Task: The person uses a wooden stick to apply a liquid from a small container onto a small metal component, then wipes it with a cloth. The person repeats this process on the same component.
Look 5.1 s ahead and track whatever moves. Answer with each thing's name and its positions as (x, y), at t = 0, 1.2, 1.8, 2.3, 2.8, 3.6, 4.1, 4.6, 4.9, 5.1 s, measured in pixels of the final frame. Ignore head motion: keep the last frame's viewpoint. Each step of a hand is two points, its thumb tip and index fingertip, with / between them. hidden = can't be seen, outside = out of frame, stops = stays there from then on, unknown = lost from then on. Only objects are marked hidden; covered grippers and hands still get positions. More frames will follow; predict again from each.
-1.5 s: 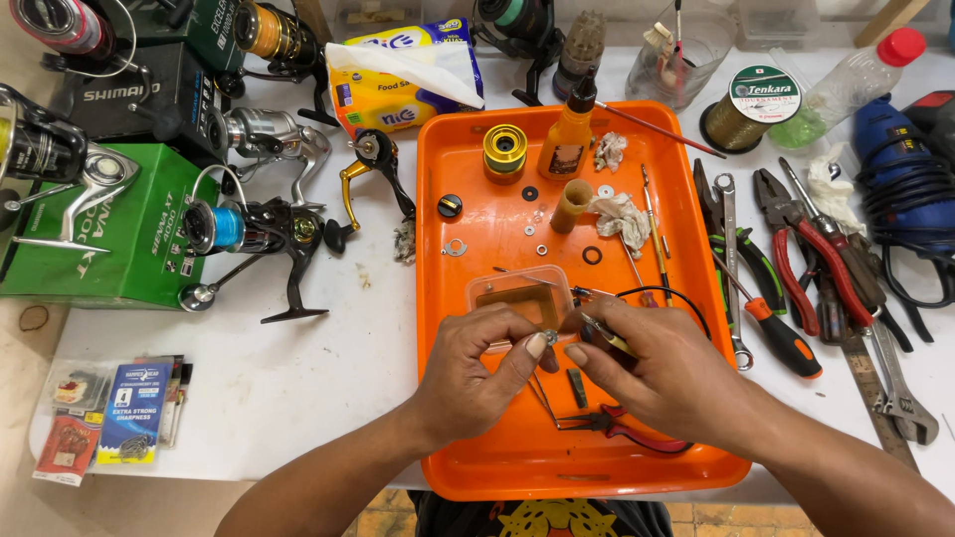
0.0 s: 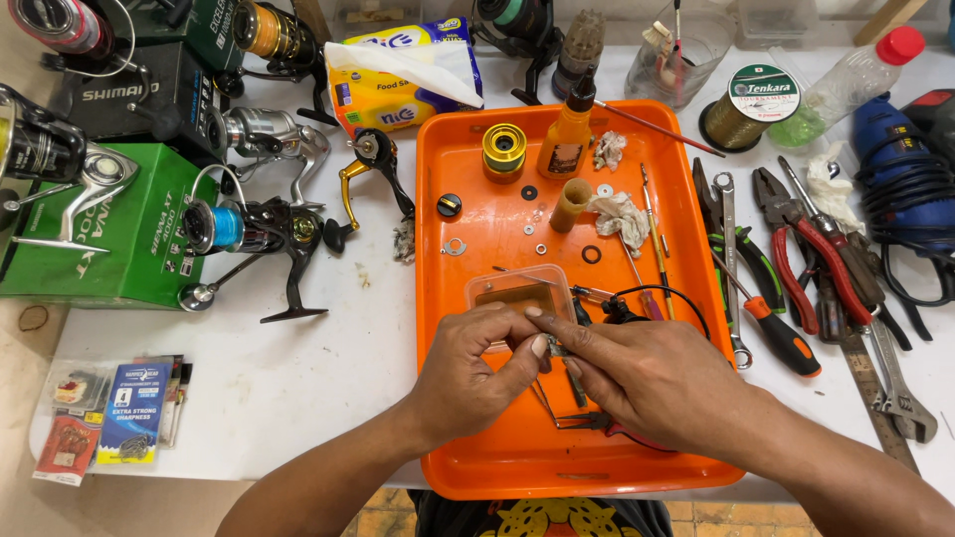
left hand: (540, 341)/(544, 361) (545, 344)/(547, 364) (540, 336)/(541, 349) (542, 336)/(550, 342) (540, 338)/(547, 347) (540, 341)/(542, 352) (539, 341)/(547, 351) (543, 343)/(550, 353) (546, 337)/(560, 347) (554, 346)/(567, 353)
right hand: (576, 367)/(535, 317) (577, 361)/(536, 316) (572, 365)/(539, 302) (573, 363)/(536, 305) (575, 363)/(534, 311) (574, 369)/(535, 311) (574, 366)/(531, 315) (579, 356)/(535, 312) (566, 351)/(567, 332) (569, 348)/(572, 348)

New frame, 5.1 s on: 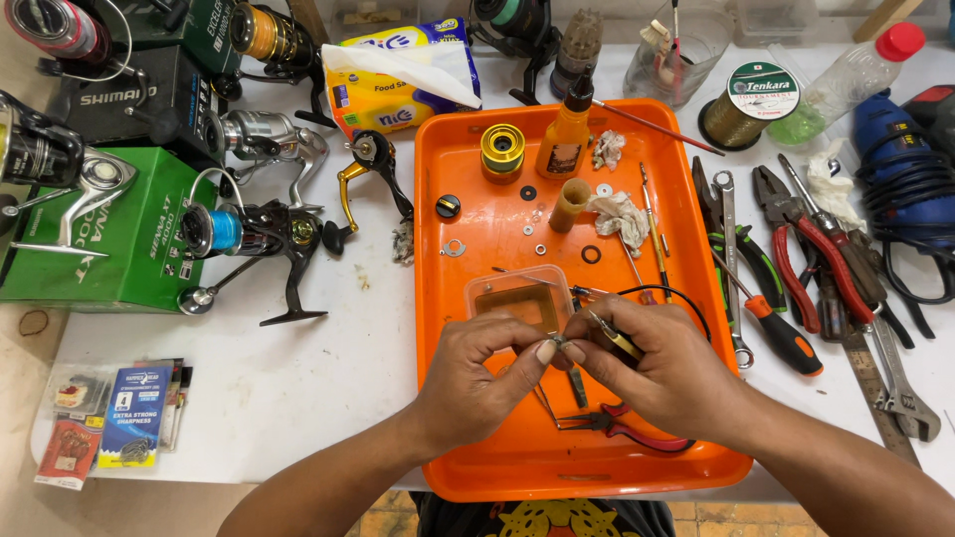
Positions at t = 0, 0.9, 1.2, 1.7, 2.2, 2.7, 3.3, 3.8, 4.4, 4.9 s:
small round metal bearing: (557, 340) (544, 338) (546, 339) (547, 343) (556, 342) (564, 353) (558, 369) (567, 379) stops
yellow and black utility knife: (616, 339) hidden hidden hidden (612, 337) (613, 334) (602, 375) (613, 386) stops
left hand: (553, 347)/(566, 354) (535, 336)/(529, 352) (538, 338)/(535, 353) (540, 341)/(538, 353) (555, 345)/(548, 356) (569, 371)/(556, 342) (559, 379)/(556, 353) (567, 391)/(566, 367) stops
right hand: (567, 349)/(571, 349) (574, 366)/(535, 310) (575, 362)/(533, 312) (576, 359)/(535, 316) (567, 346)/(577, 354) (570, 348)/(581, 368) (591, 387)/(588, 376) (591, 398)/(590, 392) (594, 396)/(591, 378) (593, 403)/(594, 386)

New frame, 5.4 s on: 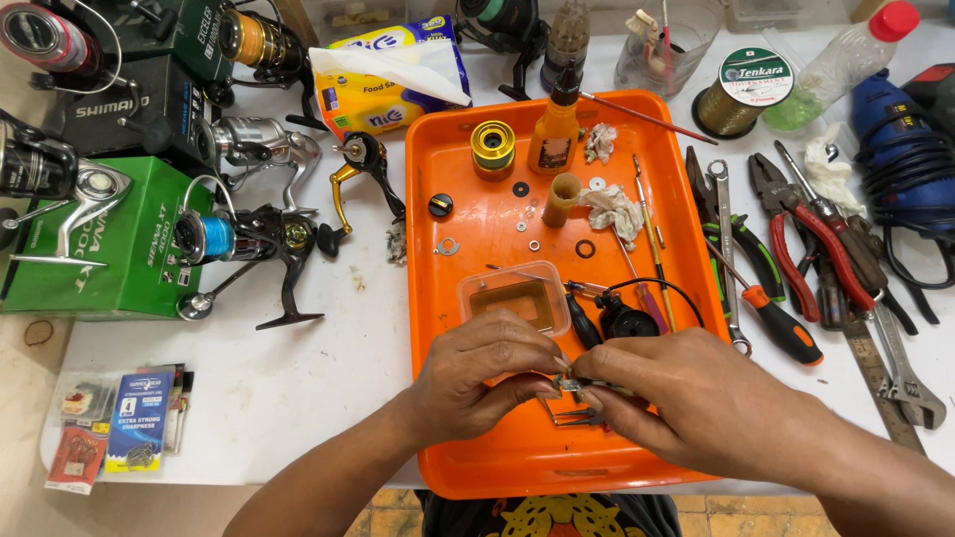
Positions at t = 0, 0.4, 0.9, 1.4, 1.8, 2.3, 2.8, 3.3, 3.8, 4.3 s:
yellow and black utility knife: (609, 388) (659, 372) (668, 368) (611, 394) (627, 383) (646, 379) (684, 372) (680, 375) (694, 372) (627, 363)
right hand: (589, 402)/(580, 385) (586, 392)/(590, 370) (587, 390)/(592, 368) (585, 398)/(571, 372) (585, 399)/(574, 374) (588, 398)/(576, 368) (590, 387)/(588, 362) (591, 392)/(582, 361) (603, 373)/(592, 354) (597, 375)/(592, 343)

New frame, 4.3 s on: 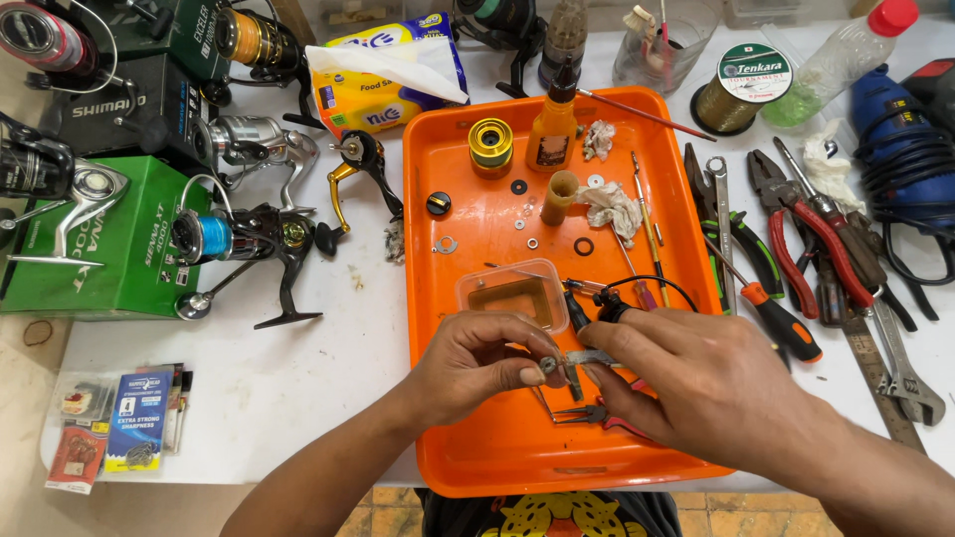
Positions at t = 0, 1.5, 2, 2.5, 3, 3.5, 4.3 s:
yellow and black utility knife: (627, 361) (668, 374) (669, 370) (658, 373) (615, 360) (619, 378) (663, 365)
right hand: (596, 373)/(591, 342) (591, 378)/(578, 358) (577, 368)/(579, 356) (578, 374)/(577, 364) (575, 361)/(570, 385) (580, 368)/(569, 357) (575, 363)/(579, 344)

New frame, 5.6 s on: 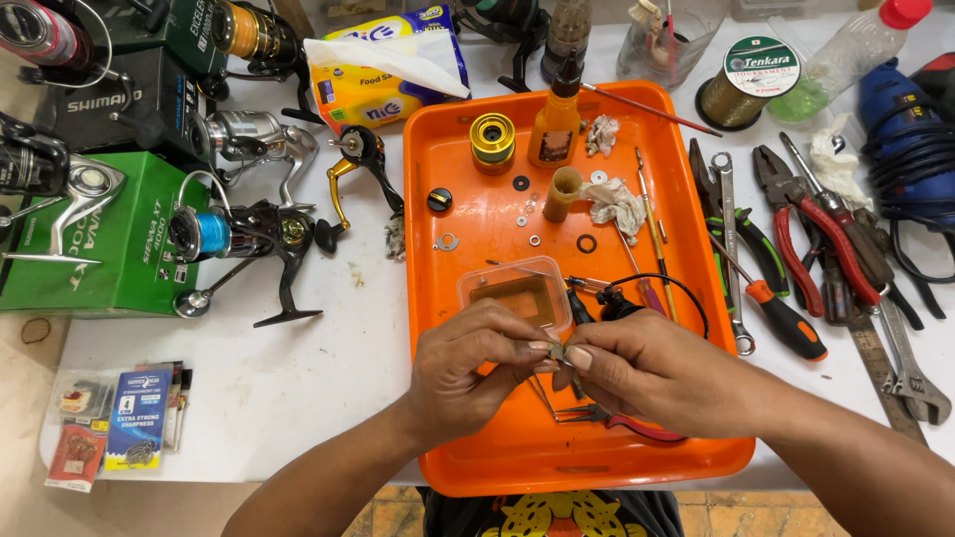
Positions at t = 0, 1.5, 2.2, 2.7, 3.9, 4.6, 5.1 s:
small round metal bearing: (551, 349) (533, 331) (543, 338) (538, 338) hidden hidden (555, 347)
yellow and black utility knife: (589, 355) (618, 343) (595, 348) (603, 355) (619, 333) stops
left hand: (545, 359)/(541, 354) (530, 348)/(531, 326) (543, 349)/(541, 338) (538, 352)/(537, 331) (552, 355)/(553, 342) (540, 361)/(551, 346) (551, 357)/(549, 335)
right hand: (567, 353)/(575, 393) (579, 353)/(574, 328) (581, 360)/(565, 334) (581, 366)/(565, 333) (565, 345)/(569, 348) stops

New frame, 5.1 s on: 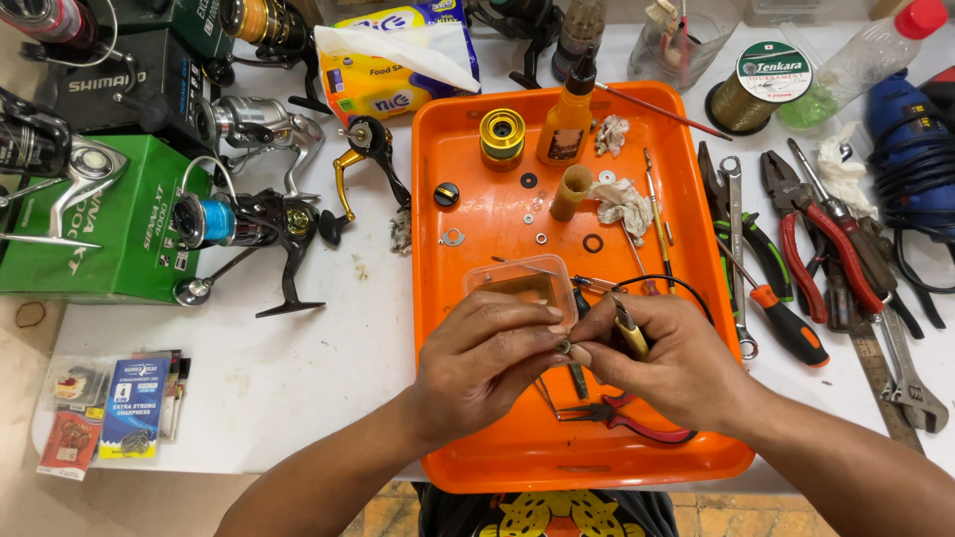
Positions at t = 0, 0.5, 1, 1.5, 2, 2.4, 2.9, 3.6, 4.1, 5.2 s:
small round metal bearing: (564, 346) (566, 347) (566, 349) (563, 348) (560, 347) (559, 346) (562, 347) (562, 346) (562, 338) (543, 333)
yellow and black utility knife: (633, 334) (634, 335) (630, 334) (632, 334) (625, 336) (621, 386) (604, 409) (615, 399) (639, 343) (643, 330)
left hand: (562, 356)/(561, 333) (556, 349)/(566, 332) (556, 351)/(570, 335) (561, 339)/(572, 324) (559, 352)/(563, 328) (559, 357)/(561, 335) (560, 360)/(559, 337) (558, 362)/(548, 349) (556, 354)/(551, 338) (538, 337)/(540, 319)
right hand: (571, 351)/(573, 353) (576, 351)/(577, 352) (572, 350)/(579, 354) (584, 345)/(574, 339) (572, 341)/(553, 343) (574, 355)/(574, 339) (581, 356)/(579, 347) (576, 349)/(575, 346) (578, 339)/(581, 339) (588, 336)/(581, 333)

